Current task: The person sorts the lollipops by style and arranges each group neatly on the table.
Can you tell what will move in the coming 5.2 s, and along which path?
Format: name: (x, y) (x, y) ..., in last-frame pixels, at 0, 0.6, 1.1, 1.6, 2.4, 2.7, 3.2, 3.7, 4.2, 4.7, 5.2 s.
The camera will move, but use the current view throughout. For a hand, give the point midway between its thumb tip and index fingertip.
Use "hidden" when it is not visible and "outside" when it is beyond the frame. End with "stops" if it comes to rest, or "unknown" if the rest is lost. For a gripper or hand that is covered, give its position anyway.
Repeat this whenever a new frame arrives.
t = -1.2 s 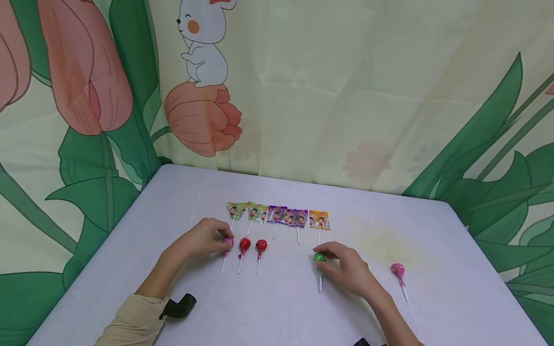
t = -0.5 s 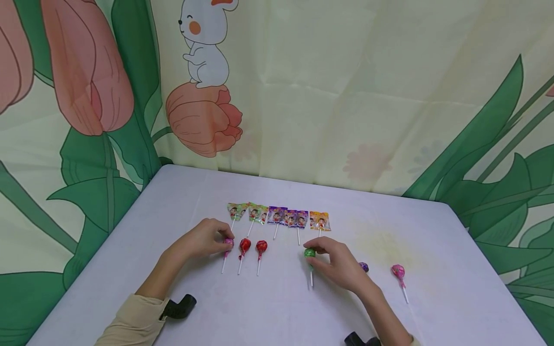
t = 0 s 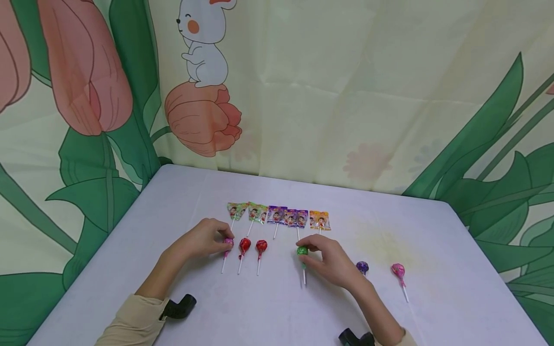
green round lollipop: (303, 254) (292, 252) (283, 251) (278, 249) stops
right hand: (303, 253) (292, 251) (283, 250) (277, 249) (276, 249) (278, 247) (284, 245) (297, 248) (310, 251) (321, 252) (333, 252)

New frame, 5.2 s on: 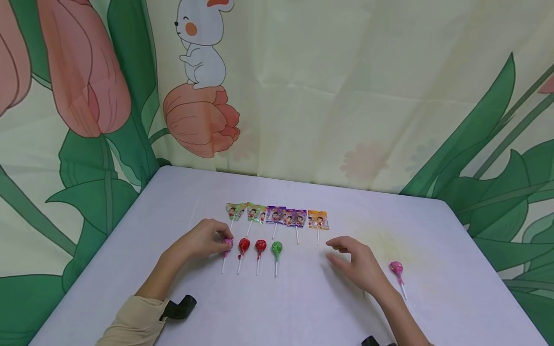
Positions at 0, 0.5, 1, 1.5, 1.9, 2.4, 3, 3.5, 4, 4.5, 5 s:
purple round lollipop: (360, 269) (360, 269) (360, 269) (360, 269) (360, 269) (360, 268) (359, 268) (357, 266) (349, 260) (340, 258) (329, 255)
right hand: (331, 251) (342, 250) (353, 250) (361, 254) (364, 260) (363, 267) (361, 266) (359, 263) (351, 258) (342, 255) (330, 252)

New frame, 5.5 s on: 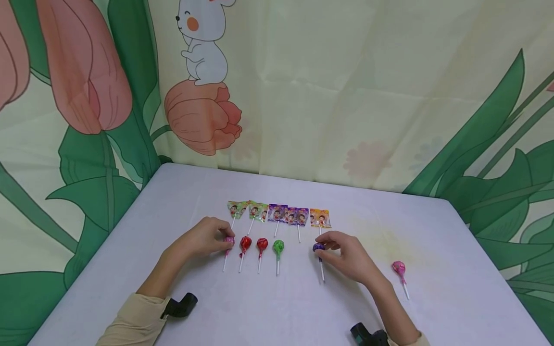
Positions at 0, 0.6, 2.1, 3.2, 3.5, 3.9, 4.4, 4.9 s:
purple round lollipop: (319, 251) (303, 250) (295, 250) stops
right hand: (320, 249) (304, 249) (296, 247) (310, 254) (320, 258) (327, 260) (338, 262) (344, 260)

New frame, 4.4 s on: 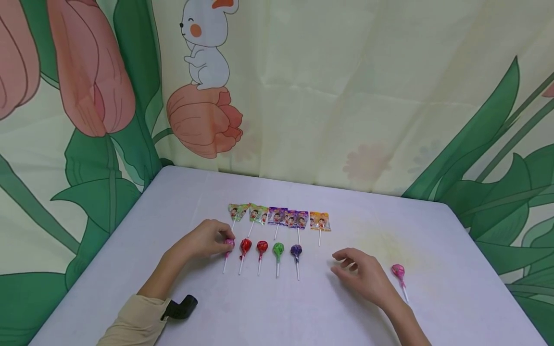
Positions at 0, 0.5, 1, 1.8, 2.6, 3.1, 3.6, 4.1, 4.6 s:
right hand: (337, 264) (344, 262) (350, 261) (365, 261) (383, 261) (395, 265) (398, 268) (397, 268) (393, 265)

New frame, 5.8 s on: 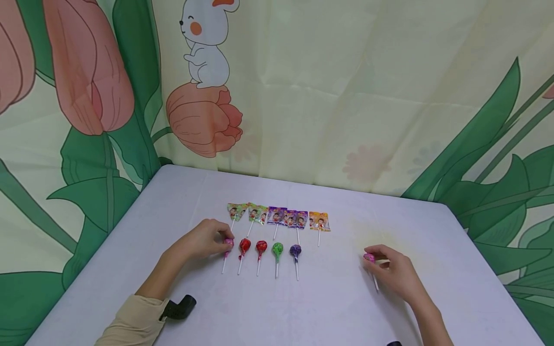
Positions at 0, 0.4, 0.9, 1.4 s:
pink round lollipop: (370, 260) (358, 257) (345, 255) (333, 255)
right hand: (369, 259) (358, 256) (345, 253) (332, 253)

